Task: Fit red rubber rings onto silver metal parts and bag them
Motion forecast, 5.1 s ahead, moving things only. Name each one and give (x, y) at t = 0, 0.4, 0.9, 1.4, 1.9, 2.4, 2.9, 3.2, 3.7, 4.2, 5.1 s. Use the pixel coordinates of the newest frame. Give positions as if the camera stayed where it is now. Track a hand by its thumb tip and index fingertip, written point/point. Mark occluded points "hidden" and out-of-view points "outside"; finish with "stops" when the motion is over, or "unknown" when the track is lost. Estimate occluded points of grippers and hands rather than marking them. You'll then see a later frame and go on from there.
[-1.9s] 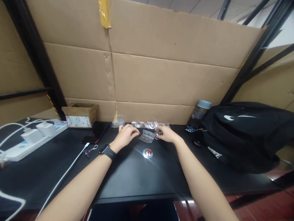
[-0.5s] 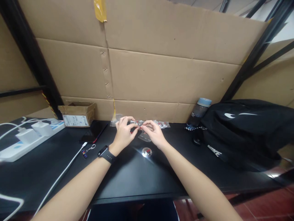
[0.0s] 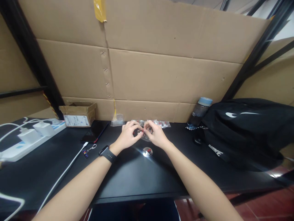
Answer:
silver metal disc: (147, 152) (147, 152) (149, 139) (143, 129) (145, 131) (152, 129) (153, 126) (156, 125) (157, 136) (154, 137) (146, 134)
silver metal disc: (143, 130) (143, 131) (138, 127) (142, 129) (143, 130) (151, 129) (152, 126) (155, 125) (156, 136) (153, 137) (145, 134)
small clear plastic bag: (146, 138) (146, 138) (146, 138) (146, 138) (146, 138) (149, 139) (154, 144) (147, 142) (145, 136) (145, 136) (146, 139)
left hand: (143, 132)/(143, 130) (142, 133)/(141, 133) (137, 129)/(138, 129) (141, 130)/(141, 129) (142, 131)/(141, 131) (143, 146)/(145, 143) (146, 155)/(151, 150) (144, 151)/(144, 150) (144, 147)/(149, 144) (143, 149)/(150, 146) (135, 139)/(143, 139)
right hand: (146, 131)/(144, 129) (144, 136)/(144, 133) (148, 141)/(147, 143) (143, 130)/(144, 130) (143, 135)/(141, 126) (148, 135)/(148, 124) (148, 132)/(149, 123) (150, 130)/(152, 122) (155, 145)/(153, 136) (151, 146)/(151, 138) (148, 134)/(148, 132)

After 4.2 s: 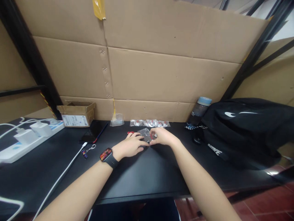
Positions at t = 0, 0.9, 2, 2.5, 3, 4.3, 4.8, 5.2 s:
silver metal disc: (153, 136) (145, 134) (145, 135) (144, 135) (144, 134) hidden hidden hidden
silver metal disc: (153, 136) (145, 134) (144, 135) (143, 135) (144, 134) hidden hidden hidden
small clear plastic bag: (145, 135) (146, 139) (144, 135) (143, 135) (143, 134) (140, 122) (136, 123) (136, 123)
left hand: (143, 149)/(150, 146) (134, 139)/(143, 138) (138, 135)/(137, 133) (139, 138)/(141, 131) (137, 136)/(140, 129) (139, 121)/(137, 115) (132, 135)/(132, 133) (130, 133)/(130, 134)
right hand: (151, 145)/(151, 137) (148, 133)/(148, 131) (145, 140)/(144, 137) (148, 135)/(144, 129) (149, 137)/(145, 129) (157, 138)/(155, 131) (156, 137)/(155, 132) (154, 136)/(152, 129)

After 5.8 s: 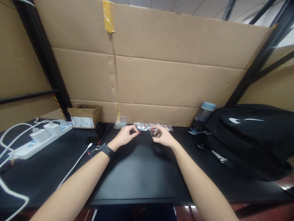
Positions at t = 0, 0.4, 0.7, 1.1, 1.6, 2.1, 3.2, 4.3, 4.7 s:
silver metal disc: (154, 133) (149, 132) (146, 131) (144, 132) (142, 133) (143, 133) (148, 144) stops
silver metal disc: hidden hidden hidden hidden hidden hidden (158, 137) (158, 135) (154, 131)
red rubber ring: (138, 133) (142, 132) (144, 132) (143, 133) (142, 134) (142, 134) (150, 142) stops
red rubber ring: hidden hidden hidden hidden hidden hidden (133, 136) (134, 131) (137, 131)
left hand: (139, 133)/(138, 134) (143, 132)/(143, 131) (144, 133)/(144, 130) (142, 133)/(143, 128) (139, 133)/(143, 129) (142, 134)/(142, 129) (132, 139)/(133, 135) (135, 132)/(138, 130) (139, 132)/(140, 127)
right hand: (154, 139)/(150, 130) (149, 137)/(148, 128) (147, 138)/(147, 127) (145, 139)/(146, 127) (144, 139)/(145, 129) (145, 133)/(145, 134) (156, 141)/(154, 137) (158, 139)/(157, 133) (154, 136)/(153, 129)

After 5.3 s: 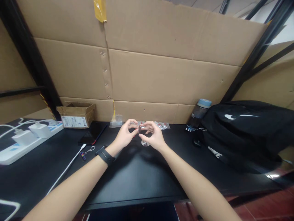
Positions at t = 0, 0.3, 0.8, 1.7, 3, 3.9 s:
silver metal disc: (145, 143) (145, 143) (145, 143) (145, 143) (145, 143) (139, 142)
silver metal disc: (140, 129) (140, 128) (140, 129) (143, 132) (144, 136) (150, 145)
right hand: (140, 136)/(144, 126) (140, 134)/(145, 123) (139, 135)/(144, 124) (144, 134)/(145, 127) (145, 140)/(143, 136) (151, 145)/(150, 143)

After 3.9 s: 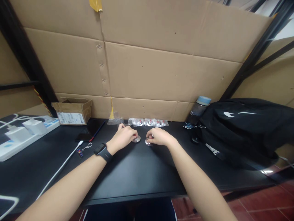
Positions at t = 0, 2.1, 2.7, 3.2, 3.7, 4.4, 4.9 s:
silver metal disc: (136, 139) (145, 126) (147, 124) (152, 128) (153, 135) (148, 133) (144, 131)
silver metal disc: (148, 142) (146, 126) (148, 124) (153, 128) (154, 135) (149, 133) (145, 131)
small clear plastic bag: (118, 122) (118, 122) (128, 117) (144, 138) (144, 135) stops
left hand: (136, 135)/(136, 138) (127, 132)/(128, 129) (127, 124)/(128, 125) (142, 149)/(144, 142) (143, 148)/(148, 144) (142, 151)/(149, 145) (134, 138)/(142, 134)
right hand: (149, 142)/(148, 141) (142, 130)/(142, 122) (143, 130)/(144, 121) (150, 135)/(148, 126) (152, 146)/(151, 137) (149, 138)/(146, 130) (148, 131)/(146, 131)

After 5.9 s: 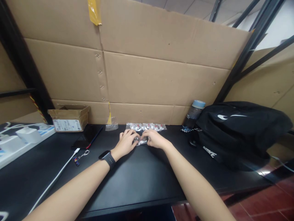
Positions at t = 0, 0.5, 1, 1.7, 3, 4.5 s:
silver metal disc: (142, 140) (141, 137) (143, 131) (144, 131) hidden hidden
silver metal disc: (142, 140) (142, 137) (144, 131) (145, 131) hidden hidden
small clear plastic bag: (141, 140) (141, 137) (140, 132) (144, 131) hidden hidden
silver metal disc: hidden hidden (150, 139) (150, 139) (141, 133) (138, 132)
red rubber ring: (127, 138) (127, 138) (127, 138) (127, 138) (135, 134) (136, 134)
left hand: (137, 141)/(139, 138) (135, 138)/(136, 132) (132, 134)/(131, 129) (127, 136)/(127, 137) (135, 133)/(135, 134) (135, 130)/(136, 129)
right hand: (149, 141)/(141, 141) (144, 137)/(142, 133) (146, 133)/(147, 124) (148, 134)/(147, 133) (141, 139)/(141, 131) (138, 134)/(139, 136)

